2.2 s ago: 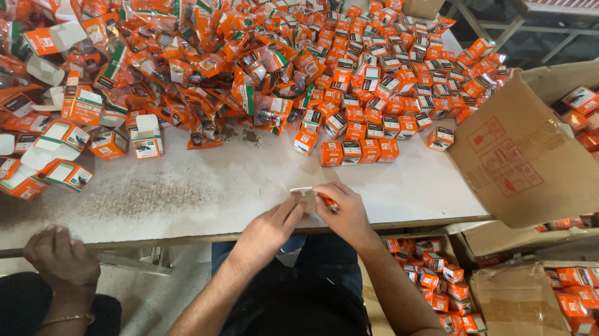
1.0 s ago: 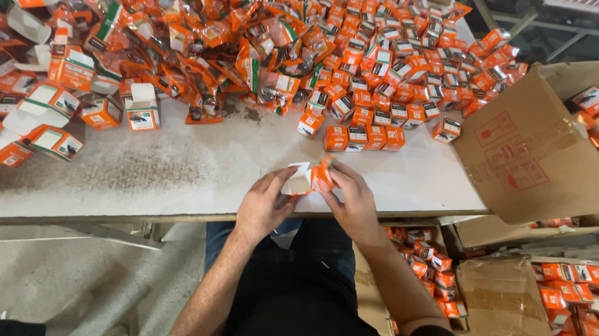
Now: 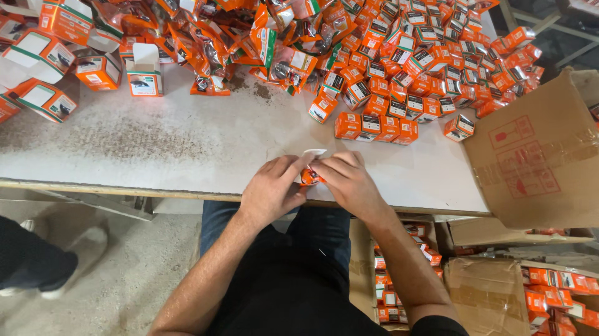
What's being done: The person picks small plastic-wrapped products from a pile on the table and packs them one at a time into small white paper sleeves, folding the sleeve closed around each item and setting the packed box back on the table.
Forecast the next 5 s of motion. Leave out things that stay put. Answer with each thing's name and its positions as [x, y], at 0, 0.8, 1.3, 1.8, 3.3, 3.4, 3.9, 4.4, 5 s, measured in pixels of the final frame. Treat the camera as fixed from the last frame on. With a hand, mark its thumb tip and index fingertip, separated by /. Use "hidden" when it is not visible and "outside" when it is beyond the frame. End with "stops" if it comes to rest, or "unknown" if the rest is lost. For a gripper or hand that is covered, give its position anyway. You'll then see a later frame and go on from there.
small orange and white carton: [311, 171] [307, 164] [305, 161] [306, 172] [335, 123] stops
small orange and white carton: [144, 77] [144, 77] [144, 77] [144, 77] [214, 149] [215, 150] [215, 148] [272, 162] [283, 169]
orange plastic-wrapped product: [263, 35] [263, 35] [263, 35] [263, 35] [263, 29] [263, 37] [286, 110] [304, 168] [297, 162]
left hand: [302, 191]/[308, 158] [299, 188]/[294, 163] [297, 186]/[300, 168] [297, 184]/[289, 171] [229, 164]/[212, 149] [228, 164]/[211, 146] [229, 163]/[207, 142] [275, 183]/[266, 157] [279, 193]/[271, 176]
right hand: [321, 181]/[313, 165] [304, 179]/[303, 161] [308, 183]/[307, 166] [307, 187]/[308, 167] [258, 39]/[270, 25] [258, 35]/[265, 20] [272, 164]/[277, 138] [301, 152]/[297, 146] [294, 157]/[296, 152]

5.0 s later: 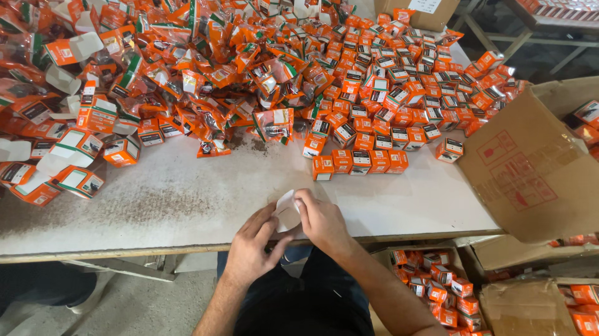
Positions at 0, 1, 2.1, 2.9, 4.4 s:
small orange and white carton: [286, 214] [293, 204] [293, 203] [300, 217] [300, 222]
left hand: [286, 237]/[275, 222] [291, 227]/[289, 198] [291, 227]/[291, 212] [298, 234]/[284, 214] [297, 240]/[294, 232]
right hand: [296, 201]/[298, 196] [290, 218]/[294, 203] [301, 222]/[294, 208] [305, 223]/[299, 214] [307, 237]/[300, 223]

